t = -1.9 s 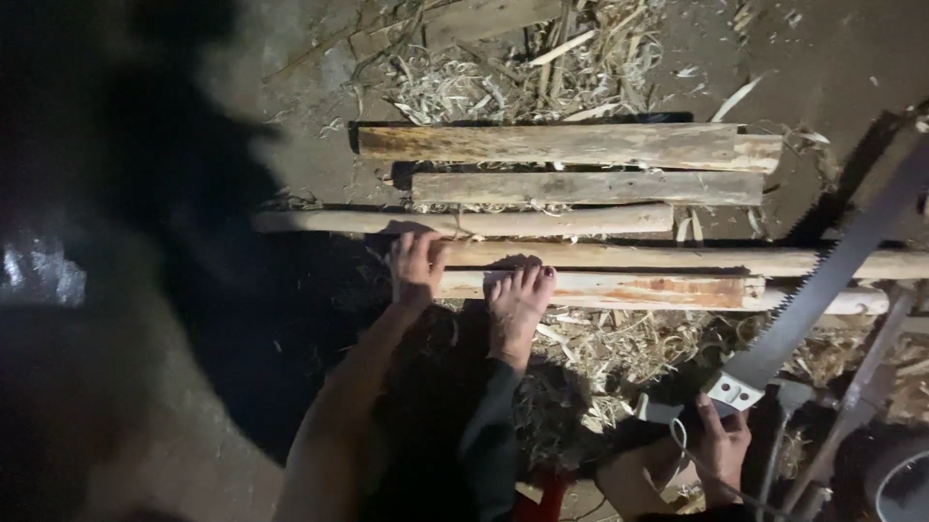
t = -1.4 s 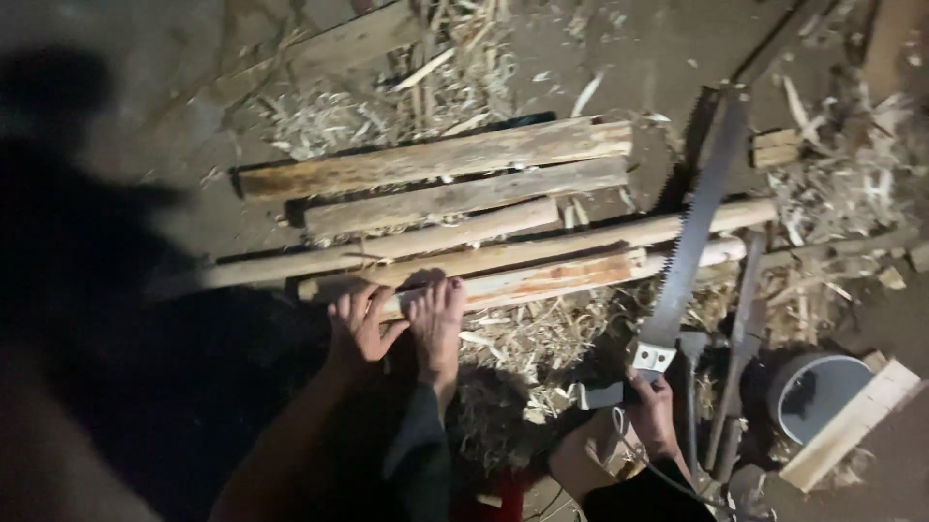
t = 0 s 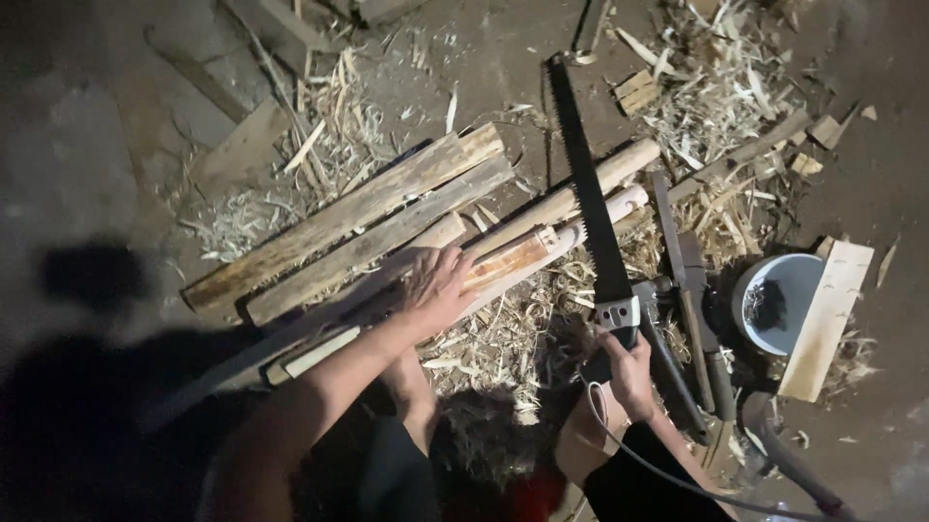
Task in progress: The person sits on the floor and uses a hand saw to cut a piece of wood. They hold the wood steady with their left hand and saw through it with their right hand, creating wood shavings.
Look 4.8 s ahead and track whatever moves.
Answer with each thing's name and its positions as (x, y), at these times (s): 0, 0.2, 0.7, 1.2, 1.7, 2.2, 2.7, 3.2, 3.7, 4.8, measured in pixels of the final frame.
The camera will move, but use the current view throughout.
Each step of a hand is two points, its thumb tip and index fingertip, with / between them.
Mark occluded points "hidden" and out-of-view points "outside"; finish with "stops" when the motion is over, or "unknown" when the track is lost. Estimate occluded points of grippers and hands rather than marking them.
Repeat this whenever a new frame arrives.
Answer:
hand saw with black handle: (597, 220) (605, 223) (657, 203) (657, 242) (664, 223) (655, 230) (645, 227) (599, 223) (580, 235) (576, 214)
pale wood piece with orange patch: (417, 303) (415, 302) (445, 285) (446, 271) (449, 257) (453, 265) (456, 269) (458, 280) (439, 275) (434, 262)
left hand: (477, 298)/(476, 260) (494, 287)/(489, 255) (531, 264)/(529, 242) (537, 264)/(526, 233) (544, 236)/(544, 209) (548, 243)/(539, 208) (550, 256)/(547, 219) (575, 261)/(559, 202) (550, 257)/(528, 197) (537, 238)/(527, 195)
right hand: (591, 327)/(597, 333) (612, 329)/(618, 339) (660, 334)/(665, 348) (666, 357)/(672, 371) (663, 339)/(667, 351) (665, 341)/(669, 354) (658, 337)/(662, 349) (628, 349)/(637, 340) (625, 353)/(637, 328) (621, 334)/(631, 317)

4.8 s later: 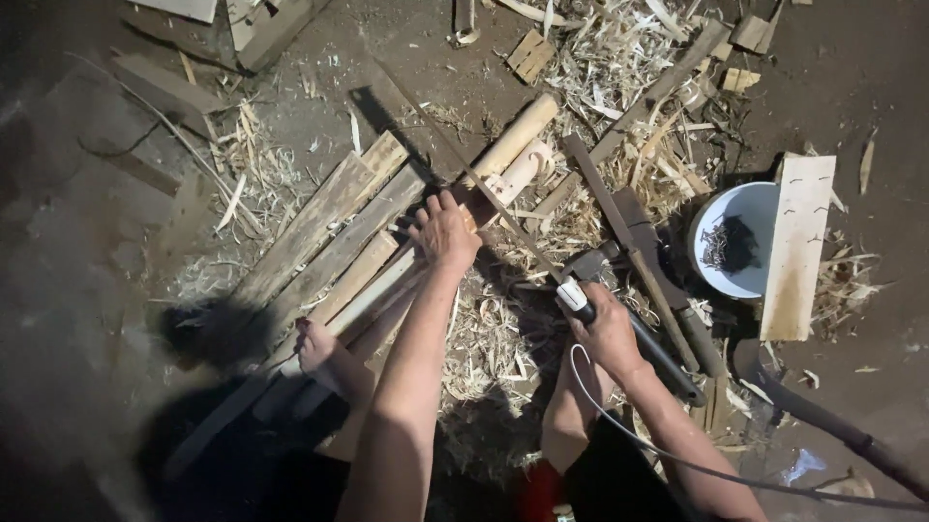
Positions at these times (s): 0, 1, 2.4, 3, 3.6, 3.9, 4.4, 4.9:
hand saw with black handle: (495, 204) (478, 189) (476, 182) (513, 211) (479, 185) (499, 203) (520, 220) (514, 213)
pale wood piece with orange patch: (389, 280) (381, 267) (374, 264) stops
left hand: (469, 236)/(446, 197) (464, 229)/(439, 191) (461, 213)/(440, 182) (465, 208)/(438, 182) (460, 208)/(435, 179) (464, 211)/(435, 178) (457, 210)/(436, 178) (466, 216)/(440, 181)
right hand: (569, 316)/(575, 296) (559, 301)/(566, 281) (550, 290)/(560, 282) (596, 333)/(605, 317) (552, 289)/(564, 278) (573, 319)/(587, 302) (594, 340)/(610, 326) (583, 328)/(599, 304)

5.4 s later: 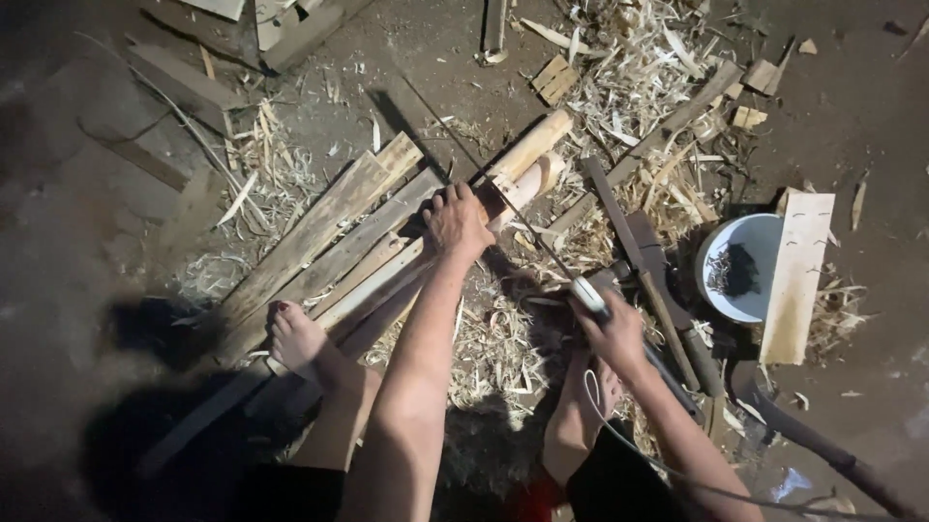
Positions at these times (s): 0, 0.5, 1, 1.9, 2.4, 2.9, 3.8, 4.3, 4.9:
hand saw with black handle: (507, 202) (493, 188) (490, 179) (530, 229) (526, 230) (526, 228) (482, 183) (479, 176) (489, 180)
right hand: (571, 316)/(587, 301) (567, 311)/(579, 293) (557, 292)/(570, 259) (594, 336)/(605, 310) (596, 341)/(605, 314) (594, 336)/(606, 309) (561, 290)/(569, 265) (556, 285)/(561, 252) (559, 293)/(569, 266)

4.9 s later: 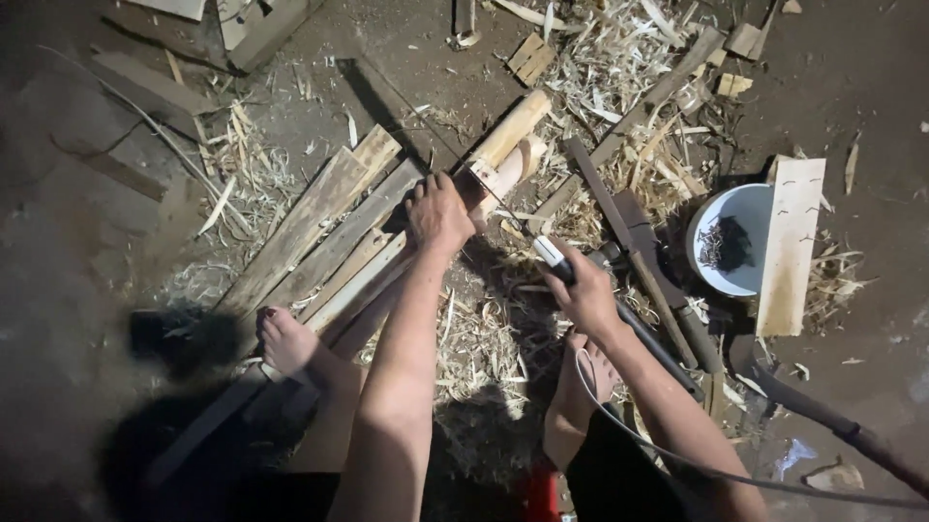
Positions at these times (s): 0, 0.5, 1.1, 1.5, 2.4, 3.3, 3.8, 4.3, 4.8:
hand saw with black handle: (466, 170) (469, 173) (466, 170) (511, 211) (485, 189) (476, 175) (497, 198) (509, 213) (511, 216)
right hand: (546, 279)/(554, 252) (545, 278)/(555, 250) (538, 271)/(548, 244) (589, 319)/(600, 291) (563, 295)/(572, 267) (554, 284)/(561, 253) (573, 307)/(583, 280) (583, 318)/(594, 294) (589, 323)/(600, 297)

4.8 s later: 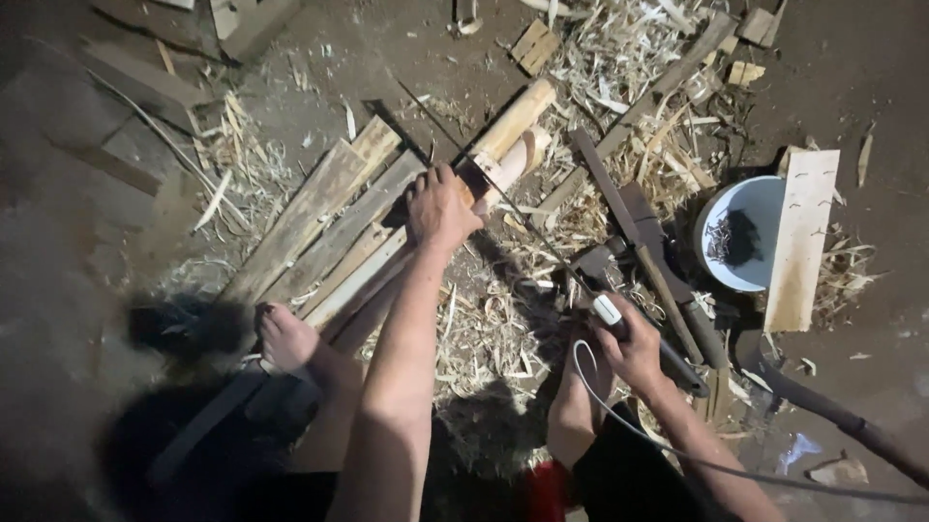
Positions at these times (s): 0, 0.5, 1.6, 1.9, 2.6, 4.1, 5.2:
hand saw with black handle: (514, 210) (512, 209) (489, 184) (502, 197) (465, 156) (520, 211) (520, 212)
right hand: (593, 321)/(605, 294) (587, 315)/(599, 289) (571, 290)/(581, 264) (583, 306)/(595, 279) (546, 263)/(555, 234) (599, 323)/(610, 297) (589, 314)/(600, 299)

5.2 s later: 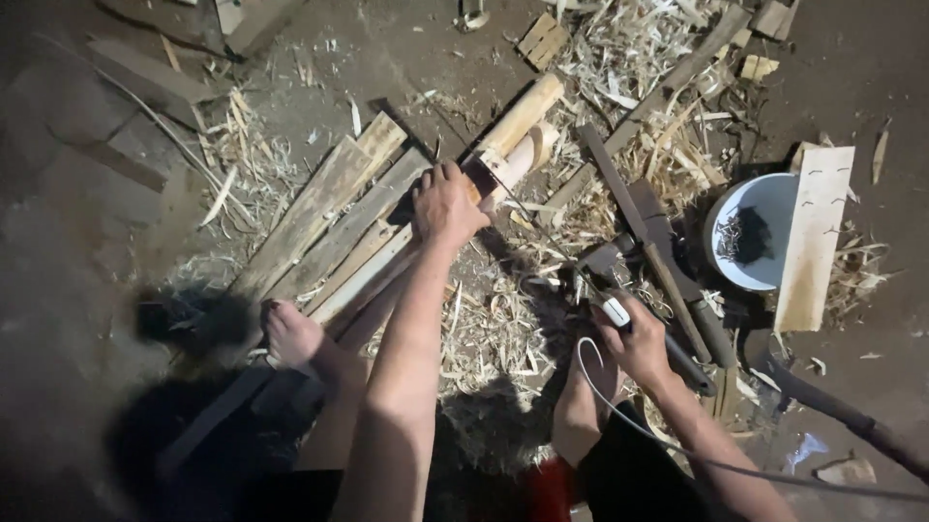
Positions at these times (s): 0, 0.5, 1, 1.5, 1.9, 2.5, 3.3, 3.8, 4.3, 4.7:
hand saw with black handle: (524, 212) (499, 184) (486, 170) (465, 149) (466, 149) (464, 144) (512, 195) (495, 177) (480, 159) (474, 151)
right hand: (594, 315)/(605, 300) (577, 296)/(589, 271) (569, 283)/(578, 257) (556, 271)/(561, 243) (555, 267)/(564, 241) (544, 257)/(553, 231) (587, 306)/(600, 283) (572, 288)/(583, 264) (560, 274)/(570, 249) (550, 264)/(563, 244)

